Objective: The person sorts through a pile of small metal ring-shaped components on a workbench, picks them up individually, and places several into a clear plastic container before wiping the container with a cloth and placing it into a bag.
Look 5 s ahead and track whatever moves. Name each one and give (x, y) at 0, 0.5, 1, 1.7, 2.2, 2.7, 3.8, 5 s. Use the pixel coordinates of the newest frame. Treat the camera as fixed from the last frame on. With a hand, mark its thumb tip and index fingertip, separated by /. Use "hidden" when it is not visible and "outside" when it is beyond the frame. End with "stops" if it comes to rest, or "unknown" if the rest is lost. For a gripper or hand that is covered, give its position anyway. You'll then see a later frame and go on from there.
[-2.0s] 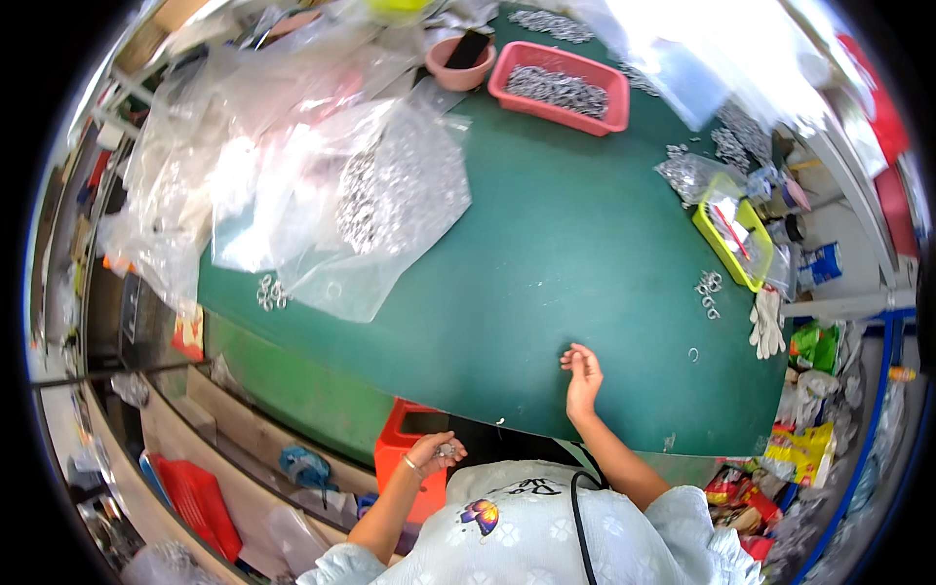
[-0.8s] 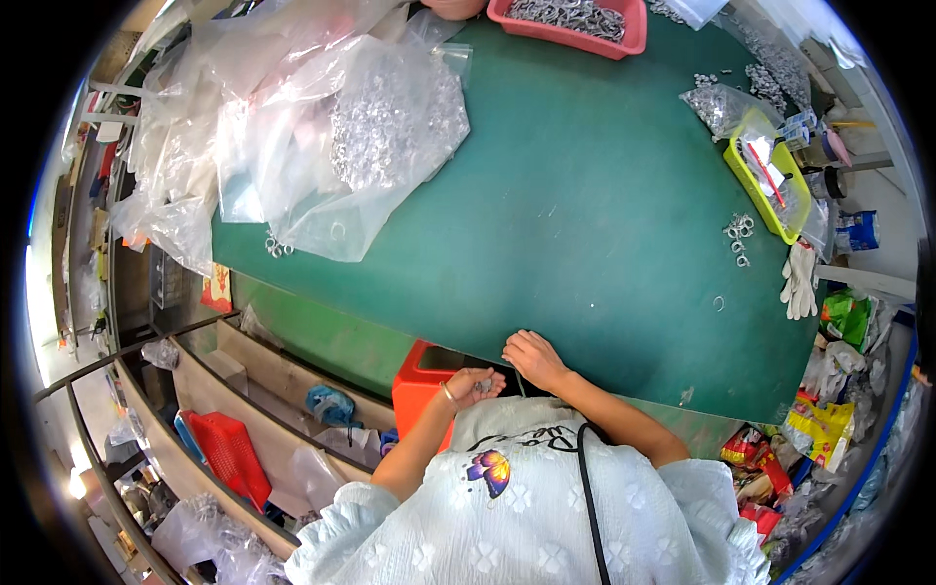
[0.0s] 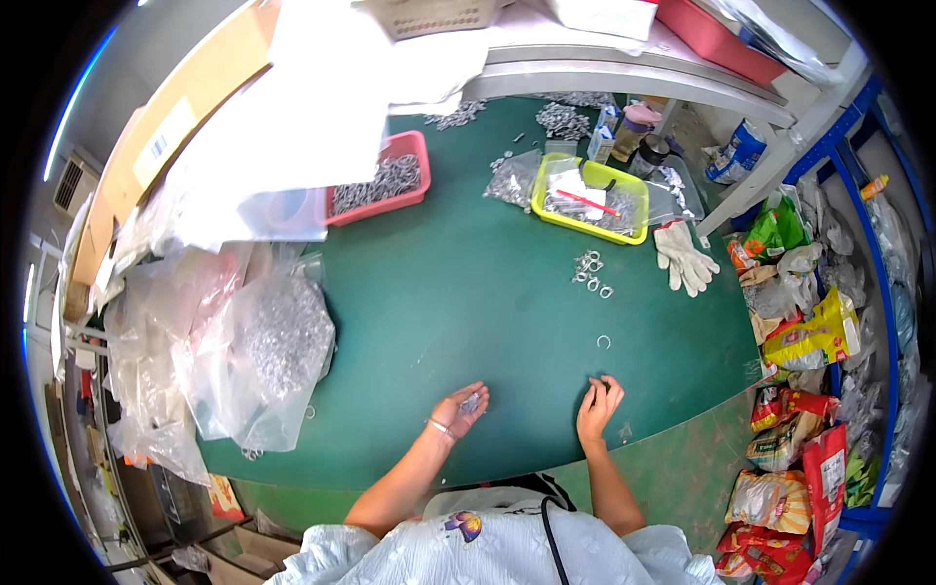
clear plastic container with paper scraps: (674, 190) (674, 190) (674, 190) (674, 190) (668, 189) (685, 194) (575, 411) (512, 488)
white work glove: (684, 259) (684, 259) (684, 259) (684, 259) (684, 259) (684, 259) (678, 250) (500, 279)
handful of small metal bits: (468, 404) (550, 219) hidden hidden hidden hidden hidden hidden
left hand: (471, 384)/(482, 381) (549, 203)/(558, 207) (578, 198)/(570, 200) (487, 416)/(496, 410) (524, 431)/(524, 424) (573, 429)/(573, 421) (554, 447)/(547, 438) (504, 507)/(504, 502)
right hand: (592, 388)/(592, 380) (585, 393)/(589, 384) (578, 394)/(587, 386) (657, 326)/(658, 321) (676, 211)/(670, 219) (690, 228)/(684, 234) (685, 258)/(691, 249) (508, 281)/(509, 263)

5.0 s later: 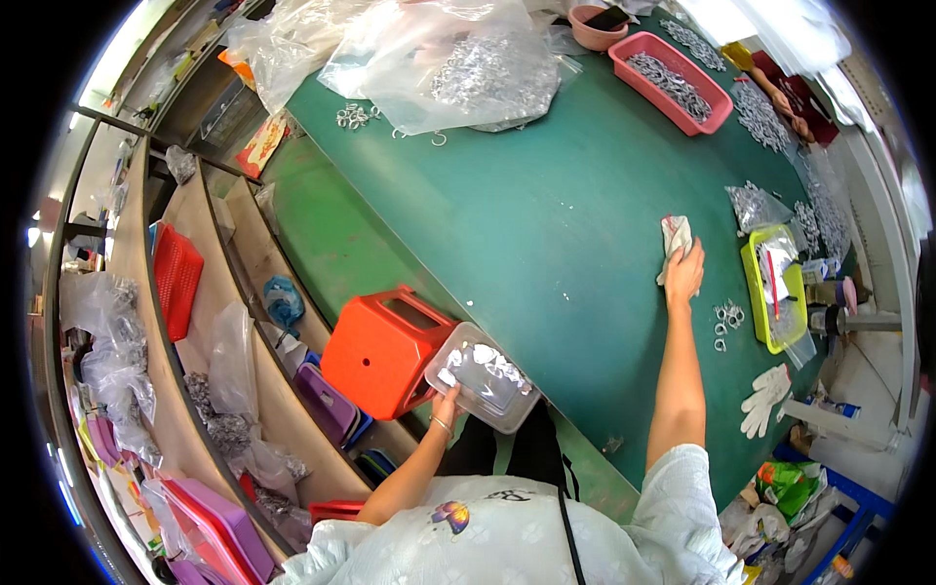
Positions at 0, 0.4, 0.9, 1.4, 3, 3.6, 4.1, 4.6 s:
clear plastic container with paper scraps: (484, 377) (474, 364) (471, 359) (470, 362) (464, 353) (455, 348) (467, 351) (467, 349)
white work glove: (674, 241) (557, 260) (583, 189) (595, 205) (641, 220) (485, 337) (549, 193) (574, 216)
left hand: (456, 383)/(458, 380) (454, 372)/(458, 369) (452, 366)/(458, 365) (456, 378)/(461, 376) (447, 359)/(452, 359) (440, 349)/(450, 348) stops
right hand: (680, 249)/(693, 241) (570, 267)/(575, 251) (575, 202)/(584, 185) (516, 132)/(533, 126) (621, 223)/(630, 216) (484, 351)/(473, 329) (529, 205)/(538, 189) (554, 221)/(566, 203)

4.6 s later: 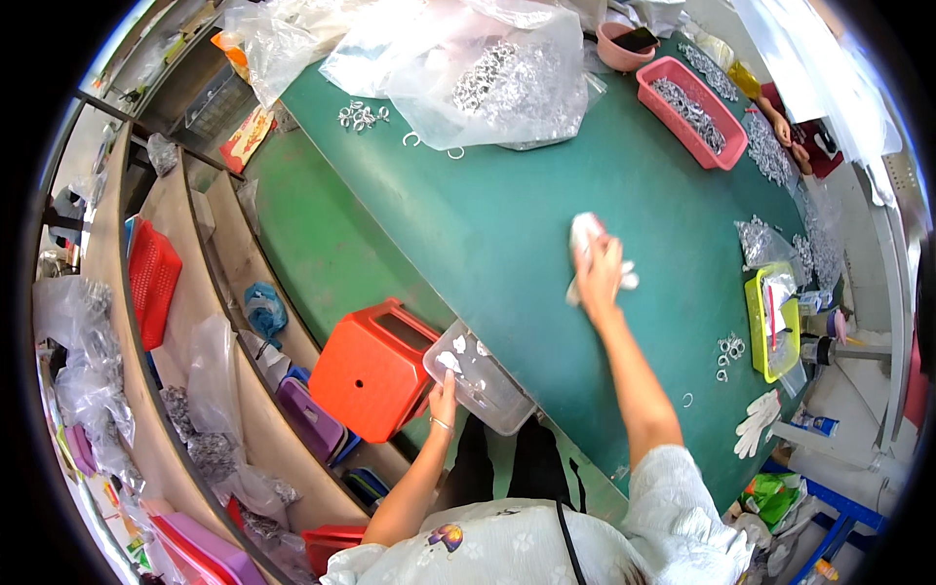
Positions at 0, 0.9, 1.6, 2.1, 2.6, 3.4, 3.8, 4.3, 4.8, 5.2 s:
clear plastic container with paper scraps: (478, 379) (479, 385) (481, 395) (496, 405) (502, 415) (474, 415) (559, 440) (713, 479) (721, 466) (721, 466)
white work glove: (591, 244) (586, 290) (524, 274) (666, 324) (634, 372) (534, 428) (708, 497) (728, 498) stops
left hand: (446, 372)/(456, 374) (442, 380)/(453, 378) (437, 393)/(448, 391) (452, 395)/(461, 396) (459, 400)/(465, 397) (427, 404)/(439, 404) (488, 409)/(498, 404) (705, 445)/(685, 443) (653, 413)/(650, 393) (502, 373)/(473, 349)
right hand: (577, 251)/(589, 233) (575, 306)/(584, 290) (522, 302)/(513, 275) (658, 333)/(664, 323) (626, 380)/(628, 372) (539, 445)/(542, 432) (706, 499)/(716, 497) (718, 492)/(728, 486) (709, 384)/(730, 368) (652, 358)/(660, 337)

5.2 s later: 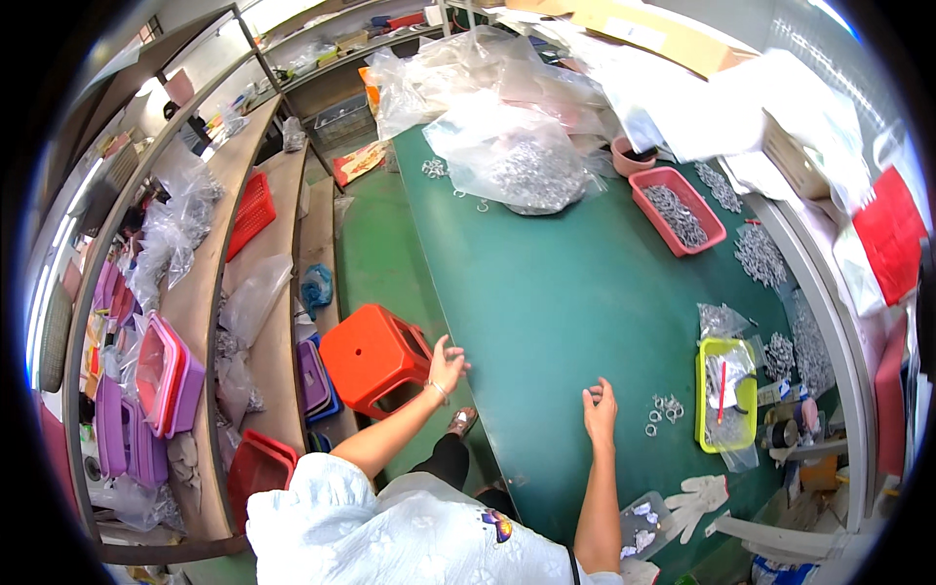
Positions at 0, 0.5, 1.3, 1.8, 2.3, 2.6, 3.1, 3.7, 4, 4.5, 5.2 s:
large clear bag of metal parts: (519, 164) (519, 164) (525, 168) (526, 173) (526, 173) (526, 173) (526, 173) (524, 171) (530, 160) (551, 155) (527, 228)
open metal ring: (459, 192) (459, 192) hidden hidden (480, 209) hidden hidden hidden hidden hidden hidden
left hand: (461, 360)/(448, 335) (467, 238)/(452, 220) (483, 220)/(482, 214) (487, 234)/(486, 233) (481, 244)/(478, 241) (524, 269)/(536, 257) (515, 288)/(525, 277) (471, 167)/(461, 170) (490, 158)/(482, 170) (509, 133)/(505, 145) (530, 217)/(528, 215)
right hand: (587, 393)/(600, 379) (531, 303)/(535, 294) (498, 218)/(501, 214) (494, 221)/(490, 219) (510, 204)/(506, 209) (541, 269)/(528, 262) (723, 404)/(718, 400) (507, 191)/(545, 203) (494, 175)/(526, 182) (573, 190)/(564, 203) (566, 225)/(559, 249)

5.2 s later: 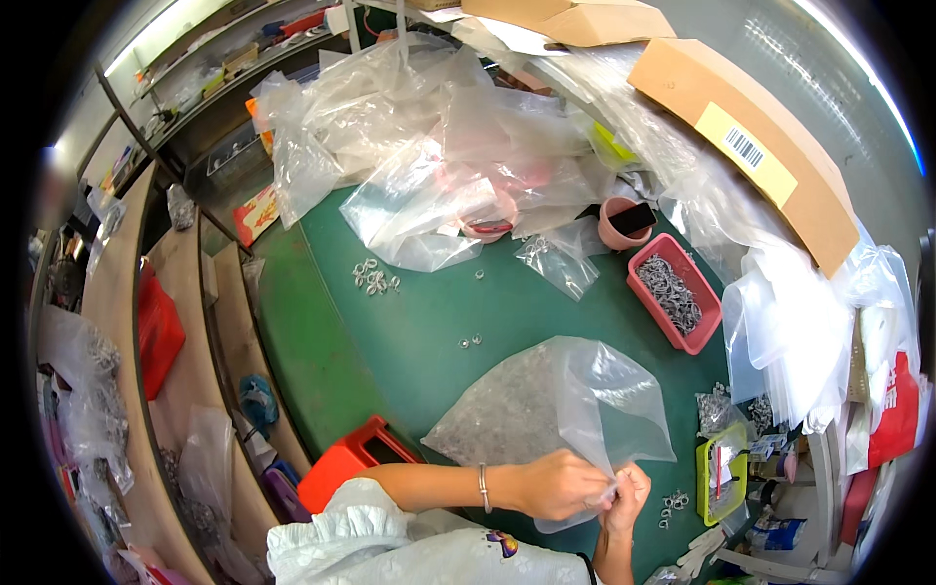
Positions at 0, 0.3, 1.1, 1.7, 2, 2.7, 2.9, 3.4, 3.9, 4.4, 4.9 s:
large clear bag of metal parts: (544, 417) (563, 427) (558, 441) (569, 440) (580, 418) (592, 426) (564, 434) (584, 452) (595, 458) (589, 447) (609, 490)
thin open metal ring: (630, 544) (630, 544) (630, 544) (630, 544) (630, 544) (630, 544) (630, 544) (627, 542) (704, 518) hidden hidden
few small metal rings: (471, 341) (471, 341) (474, 274) (591, 306) hidden hidden hidden hidden hidden hidden hidden
left hand: (599, 505)/(592, 495) (566, 498)/(577, 482) (481, 285)/(484, 276) (573, 326)/(576, 321) (627, 479)/(654, 474) (568, 462)/(578, 353) (557, 470)/(616, 403) (574, 443)/(600, 418) (575, 437)/(597, 418) (570, 447)/(576, 446) (583, 503)/(579, 502)
right hand: (623, 471)/(614, 492) (651, 485)/(642, 506) (666, 482)/(652, 503) (659, 479)/(646, 498) (644, 495)/(628, 510) (547, 468)/(593, 441) (528, 441)/(545, 414) (620, 544)/(625, 548) (703, 517)/(705, 518) (536, 437)/(594, 419) (539, 467)/(556, 461)

